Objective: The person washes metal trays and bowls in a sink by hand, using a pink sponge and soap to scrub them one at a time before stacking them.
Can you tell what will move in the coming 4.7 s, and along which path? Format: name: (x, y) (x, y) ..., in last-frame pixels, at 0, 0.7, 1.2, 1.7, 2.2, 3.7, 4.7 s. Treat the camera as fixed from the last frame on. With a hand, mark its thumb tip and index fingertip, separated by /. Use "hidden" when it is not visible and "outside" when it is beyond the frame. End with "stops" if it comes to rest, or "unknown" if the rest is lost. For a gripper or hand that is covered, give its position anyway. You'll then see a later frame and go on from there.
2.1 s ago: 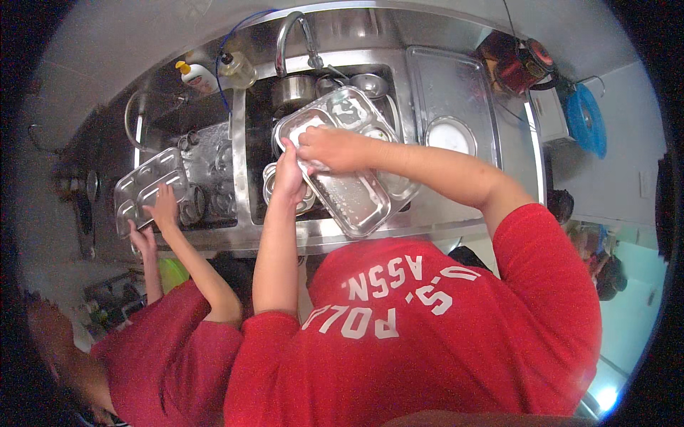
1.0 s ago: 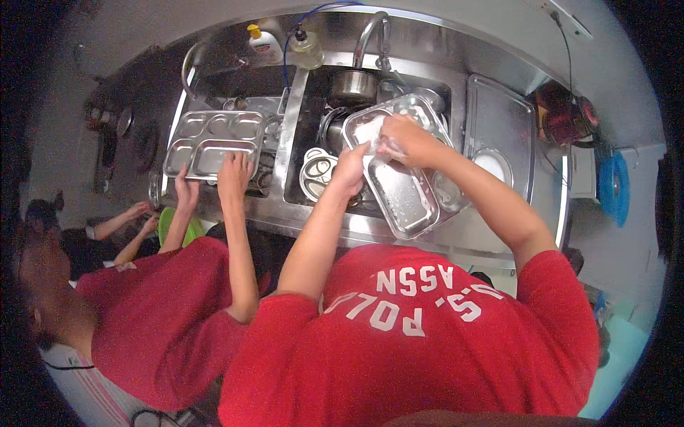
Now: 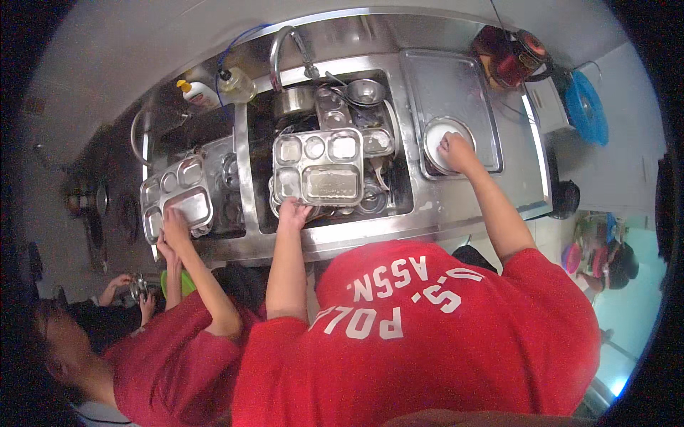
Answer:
steel compartment tray: (176, 200) (176, 200) (189, 197) (268, 169) (280, 159) (287, 164) (299, 171)
pink sponge: (445, 143) (441, 139) (443, 136) (380, 136) (296, 167) (289, 153) (270, 154)
left hand: (295, 197)/(300, 194) (197, 208)/(212, 187) (222, 210)/(214, 208) (294, 210)/(277, 203) (298, 207)/(279, 193) (287, 207)/(282, 187) (298, 214)/(293, 184)
right hand: (440, 146)/(446, 144) (435, 145)/(442, 142) (436, 138)/(443, 135) (380, 139)/(382, 130) (298, 179)/(294, 172) (289, 158)/(286, 147) (276, 160)/(260, 135)

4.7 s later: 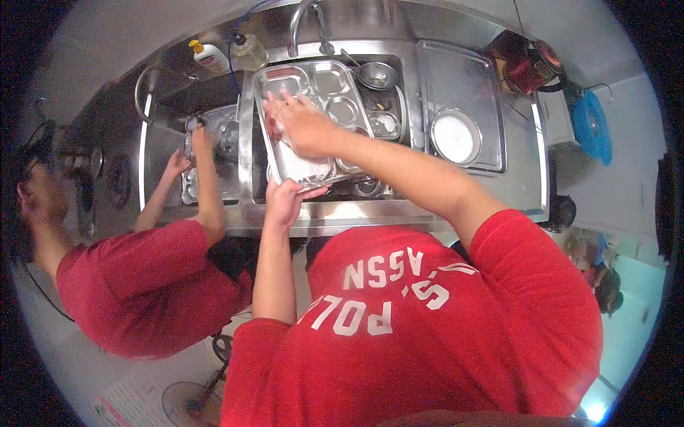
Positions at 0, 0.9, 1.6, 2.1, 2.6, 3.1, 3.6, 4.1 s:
steel compartment tray: (314, 124) (300, 130) (302, 123) (309, 119) (302, 122) (336, 149) (348, 150) (345, 143)
pink sponge: (277, 121) (300, 169) (293, 174) (280, 170) (312, 131) (286, 113) (323, 96) (320, 90)
left hand: (298, 184)/(296, 155) (288, 183)/(286, 159) (283, 176)/(282, 153) (278, 170)/(289, 154) (299, 179)/(300, 154) (315, 200)/(316, 179) (311, 199)/(311, 175) (312, 124)/(315, 126)
right hand: (282, 127)/(269, 100) (308, 170)/(298, 148) (298, 183)/(286, 163) (290, 189)/(275, 170) (320, 150)/(309, 143) (290, 124)/(285, 103) (323, 103)/(329, 90) (318, 96)/(321, 85)

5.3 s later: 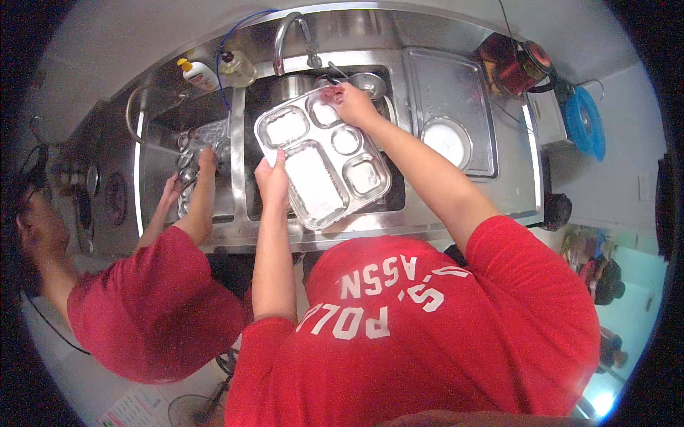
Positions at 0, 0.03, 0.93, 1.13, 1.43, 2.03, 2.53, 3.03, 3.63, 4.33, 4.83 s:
steel compartment tray: (322, 156) (320, 156) (322, 130) (284, 123) (284, 156) (289, 154) (305, 145) (305, 145) (334, 147) (328, 141) (328, 141)
pink sponge: (332, 96) (333, 99) (340, 109) (299, 147) (276, 168) (319, 114) (327, 97) (344, 117) (347, 92) (299, 105) (299, 97)
left hand: (282, 150)/(284, 149) (283, 150)/(284, 148) (309, 136)/(307, 140) (283, 130)/(306, 134) (244, 155)/(272, 149) (229, 171)/(250, 156) (237, 154)/(259, 146) (241, 163)/(260, 151) (271, 146)/(280, 148) (307, 141)/(307, 148) (305, 143)/(306, 152)
right hand: (328, 102)/(334, 96) (331, 104)/(334, 99) (334, 129)/(327, 125) (299, 163)/(296, 144) (282, 179)/(273, 153) (316, 117)/(307, 106) (325, 109)/(317, 88) (336, 119)/(341, 118) (338, 106)/(342, 99) (294, 122)/(297, 111) (300, 112)/(295, 87)

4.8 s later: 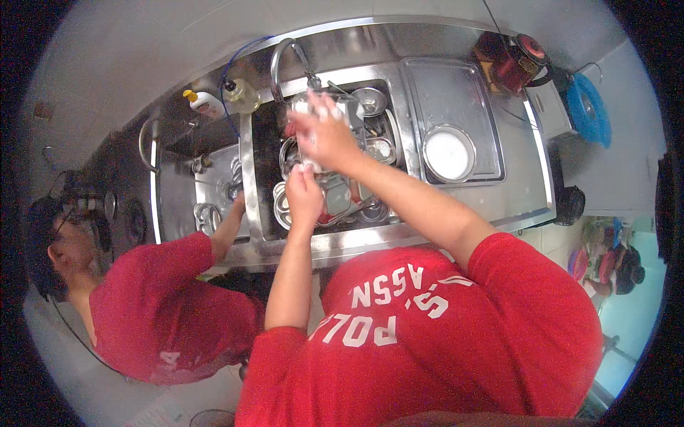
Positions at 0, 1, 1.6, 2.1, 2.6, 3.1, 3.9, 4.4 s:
steel compartment tray: (329, 160) (343, 165) (340, 165) (344, 169) (332, 166) (244, 166) (229, 181) (242, 179)
pink sponge: (297, 122) (302, 103) (305, 116) (318, 96) (319, 117) (354, 148) (451, 148) (453, 159)
left hand: (307, 164)/(310, 172) (308, 164)/(316, 170) (310, 167)/(312, 172) (303, 166)/(309, 170) (278, 137)/(295, 147) (237, 155)/(228, 156) (240, 179)/(236, 185) (199, 170)/(205, 160)
right hand: (299, 136)/(292, 112) (302, 117)/(294, 97) (301, 124)/(297, 103) (309, 95)/(314, 98) (313, 126)/(312, 108) (353, 140)/(349, 145) (444, 153)/(447, 147) (450, 159)/(450, 155)

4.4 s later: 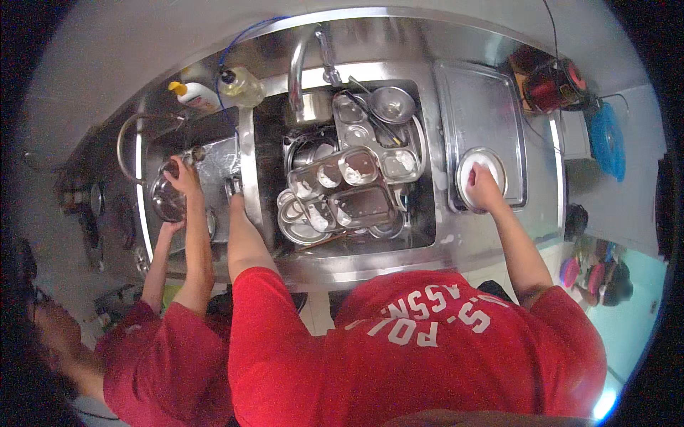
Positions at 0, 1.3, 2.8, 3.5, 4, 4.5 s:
steel compartment tray: (342, 193) (319, 180) (331, 196) (345, 197) (337, 191) (327, 184)
steel compartment tray: (233, 190) (251, 278) stops
pink sponge: (473, 177) (465, 164) (328, 188) (303, 191) (319, 209) (320, 219)
left hand: (182, 180)/(189, 168) (286, 196)/(277, 199) (318, 228)/(315, 206) (330, 227)/(325, 203) (315, 232)/(314, 198) (307, 227)/(307, 199)
right hand: (471, 177)/(471, 171) (460, 158)/(457, 161) (329, 197)/(318, 185) (303, 201)/(303, 197) (323, 225)/(314, 214) (337, 229)/(315, 223)

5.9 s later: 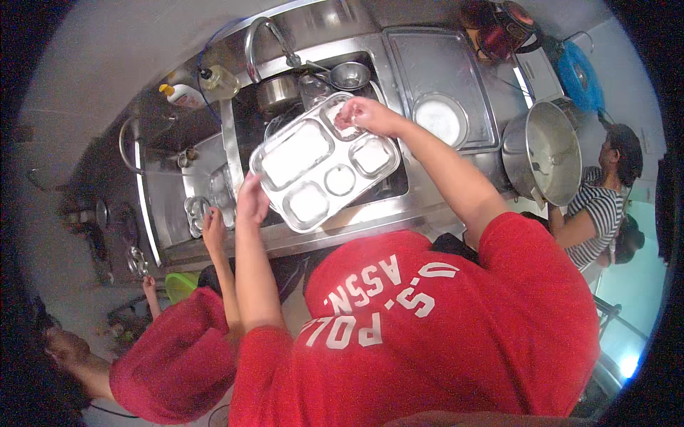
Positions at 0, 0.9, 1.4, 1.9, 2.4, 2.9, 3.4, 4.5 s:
steel compartment tray: (325, 161) (344, 144) (344, 153) (344, 153) (322, 150) (330, 153) (253, 157) (227, 193)
pink sponge: (345, 117) (323, 90) (316, 116) (305, 110) (333, 109) (331, 104) (375, 86) (442, 125)
left hand: (258, 175)/(266, 161) (313, 130)/(313, 119) (312, 141)/(310, 133) (305, 144)/(301, 137) (288, 147)/(285, 140) (290, 152)/(285, 147) (248, 184)/(252, 179) (227, 204)/(231, 206)
right hand: (353, 118)/(344, 114) (316, 97)/(323, 90) (312, 124)/(310, 116) (300, 117)/(302, 110) (328, 110)/(332, 108) (325, 108)/(331, 102) (369, 79)/(374, 83) (437, 133)/(439, 121)

